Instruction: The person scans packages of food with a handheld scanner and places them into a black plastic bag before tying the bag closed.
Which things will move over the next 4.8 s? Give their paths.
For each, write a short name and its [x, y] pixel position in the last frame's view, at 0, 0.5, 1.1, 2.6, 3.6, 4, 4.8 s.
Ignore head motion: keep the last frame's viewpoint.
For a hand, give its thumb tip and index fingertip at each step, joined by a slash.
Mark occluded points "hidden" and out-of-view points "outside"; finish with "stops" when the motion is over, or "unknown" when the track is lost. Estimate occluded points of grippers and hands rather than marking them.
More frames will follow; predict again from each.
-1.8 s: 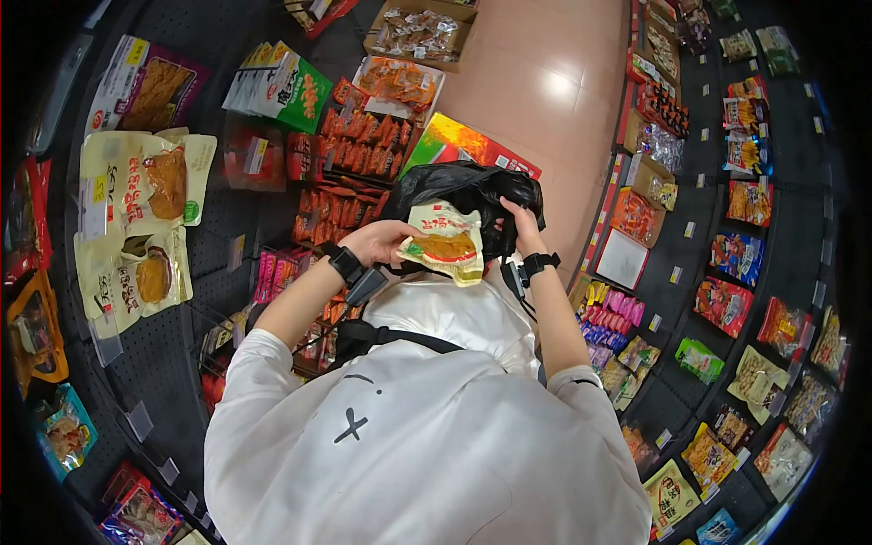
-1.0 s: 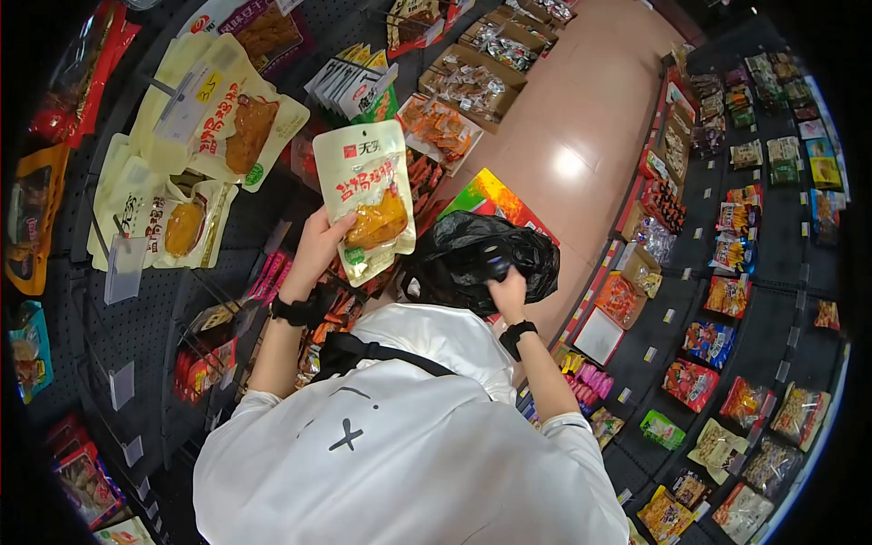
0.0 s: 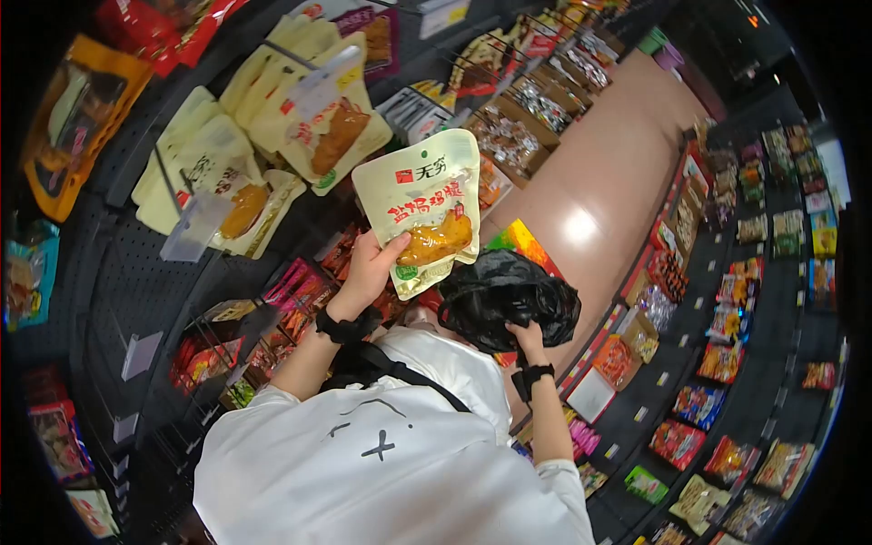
cream chicken pouch with red lettering: [421, 211] [346, 156] [340, 141] [323, 133] stops
black handheld barcode scanner: [519, 308] [512, 304] [511, 313] [494, 311] [498, 309] stops
cream chicken pouch with brown lettering: [225, 195] [225, 195] [225, 195] [225, 195] [231, 192] [239, 203] [268, 252]
left hand: [406, 236]/[412, 225] [334, 185]/[337, 174] [327, 173]/[327, 163] [213, 257]/[184, 255] [230, 228]/[211, 237] [229, 228]/[229, 219] [249, 283]/[247, 266]
right hand: [508, 324]/[514, 321] [508, 313]/[511, 315] [511, 315]/[511, 319] [501, 305]/[504, 309] stops

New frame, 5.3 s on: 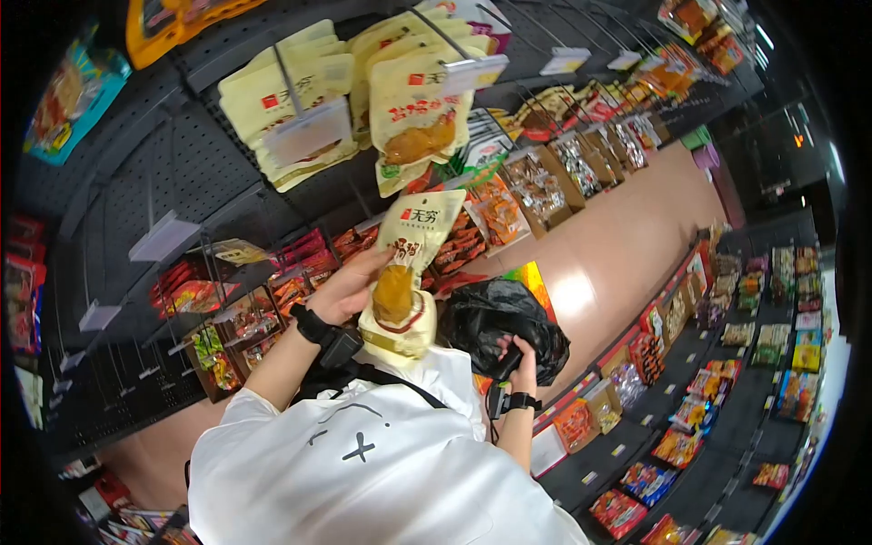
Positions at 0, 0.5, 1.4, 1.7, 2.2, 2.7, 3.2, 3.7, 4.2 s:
black plastic bag: [501, 326] [501, 326] [501, 326] [501, 326] [501, 326] [524, 333] [509, 325] [507, 331] [521, 313]
black handheld barcode scanner: [505, 350] [564, 344] [563, 359] [581, 352] [562, 375] [566, 383] [571, 392] [564, 402] [579, 357]
cream chicken pouch with brown lettering: [406, 272] [461, 293] [476, 300] [478, 316] [485, 351] [500, 343] [507, 332] [500, 310] [500, 310]
left hand: [391, 249]/[409, 248] [464, 295]/[480, 311] [483, 302]/[497, 321] [484, 299]/[496, 313] [490, 331]/[490, 340] [501, 320]/[502, 323] [493, 321]/[497, 321] [493, 322]/[479, 315] [531, 285]/[536, 268]
right hand: [517, 337]/[507, 337] [539, 360]/[551, 343] [539, 376]/[554, 357] [564, 354]/[563, 353] [556, 373]/[553, 377] [561, 379]/[554, 381] [567, 393]/[559, 393] [558, 408]/[551, 407] [568, 363]/[574, 362]

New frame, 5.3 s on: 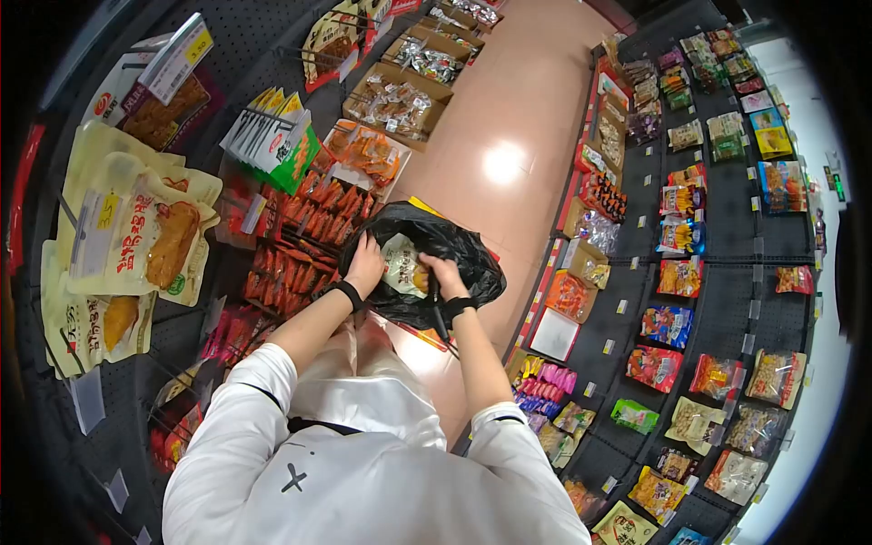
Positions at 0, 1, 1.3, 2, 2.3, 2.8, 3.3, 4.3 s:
black handheld barcode scanner: [436, 266] [442, 269] [430, 288] [412, 288] [424, 291] [415, 297] [383, 295] [371, 355]
cream chicken pouch with brown lettering: [98, 324] [98, 324] [98, 324] [98, 324] [97, 322] [128, 384] [211, 366] [273, 354]
left hand: [376, 265]/[374, 254] [406, 290]/[406, 273] [290, 336]/[285, 310] [118, 364]/[110, 363] [104, 364]/[101, 351] [118, 425]/[119, 414] [215, 360]/[234, 358] [288, 355]/[304, 374]
right hand: [422, 256]/[424, 265] [432, 290]/[450, 275] [420, 306]/[428, 296] [405, 305]/[409, 295] [418, 306]/[422, 302] [408, 312]/[413, 311] [373, 324]/[373, 311] [367, 387]/[365, 358]

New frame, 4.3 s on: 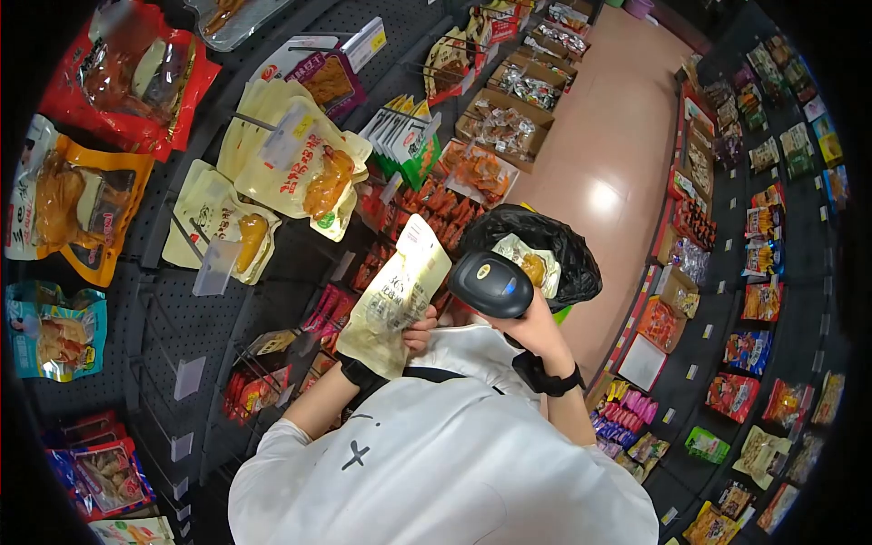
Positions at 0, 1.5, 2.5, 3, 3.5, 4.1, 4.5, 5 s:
black handheld barcode scanner: [492, 286] [612, 351] [607, 392] [601, 365] [583, 342] [501, 280] [498, 283] [527, 290]
cream chicken pouch with brown lettering: [396, 296] [549, 254] [531, 262] [520, 259] stops
left hand: [411, 297]/[422, 315] [551, 240]/[550, 242] [529, 265]/[547, 245] [524, 314]/[532, 296] [518, 310]/[531, 279] [302, 272]/[288, 260] [240, 269]/[218, 267] [231, 263]/[227, 255]
right hand: [484, 314]/[486, 289] [598, 353]/[598, 358] [594, 393]/[592, 397] [587, 370]/[588, 373] [568, 350]/[572, 352] [493, 302]/[501, 294] [492, 302]/[497, 296] [518, 308]/[524, 300]

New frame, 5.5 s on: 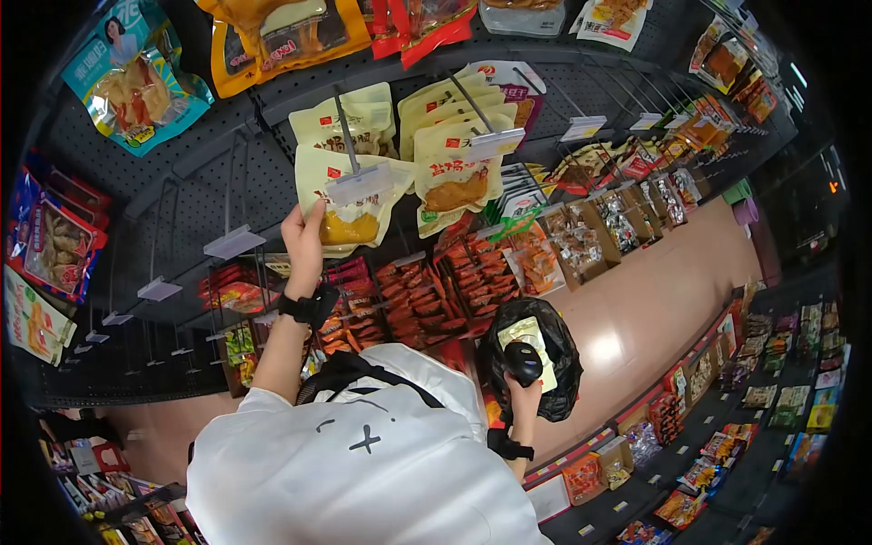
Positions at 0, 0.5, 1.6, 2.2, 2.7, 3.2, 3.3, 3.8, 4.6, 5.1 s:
black handheld barcode scanner: [523, 362] [519, 356] [522, 366] [531, 437] [522, 445] [516, 443] [517, 440] [525, 403] [509, 352] [520, 371]
cream chicken pouch with brown lettering: [352, 199] [387, 274] [458, 321] [536, 317] [540, 356] [523, 359] stops
cream chicken pouch with brown lettering: [345, 127] [345, 127] [345, 127] [345, 127] [345, 127] [345, 127] [345, 127] [345, 127] [345, 127] [346, 149]
left hand: [318, 203]/[325, 198] [396, 256]/[406, 274] [471, 329]/[470, 350] [527, 323]/[530, 319] [532, 365]/[533, 364] [519, 365]/[510, 368] [517, 363]/[503, 372] [523, 335]/[527, 348] [327, 171]/[311, 162] [337, 170]/[330, 160]
right hand: [508, 373]/[515, 371] [508, 366]/[513, 367] [508, 380]/[521, 365] [515, 442]/[518, 443] [509, 446]/[509, 449] [502, 444]/[502, 449] [503, 440]/[503, 445] [509, 408]/[513, 410] [497, 364]/[503, 364] [508, 382]/[516, 377]

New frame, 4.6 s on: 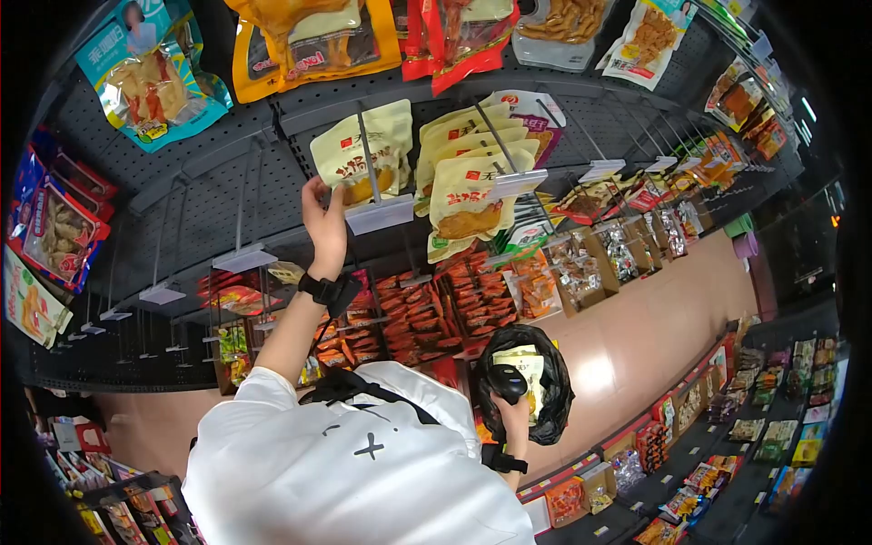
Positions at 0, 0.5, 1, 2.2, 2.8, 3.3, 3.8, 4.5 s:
black handheld barcode scanner: [507, 383] [515, 401] [509, 393] [535, 429] [557, 451] [559, 454] [569, 453] [559, 499]
cream chicken pouch with brown lettering: [362, 161] [361, 168] [356, 230] [479, 358] [485, 367] [493, 371] [501, 364] [572, 396]
left hand: [339, 188]/[322, 176] [351, 190]/[344, 178] [333, 234]/[328, 220] [488, 342]/[499, 389] [499, 348]/[507, 397] [505, 361]/[504, 409] [508, 351]/[514, 357] [569, 387]/[569, 385]
right hand: [494, 394]/[500, 394] [503, 411]/[511, 406] [496, 404]/[502, 405] [521, 447]/[536, 429] [535, 462]/[555, 446] [538, 466]/[560, 448] [551, 462]/[554, 460] [545, 497]/[544, 497]

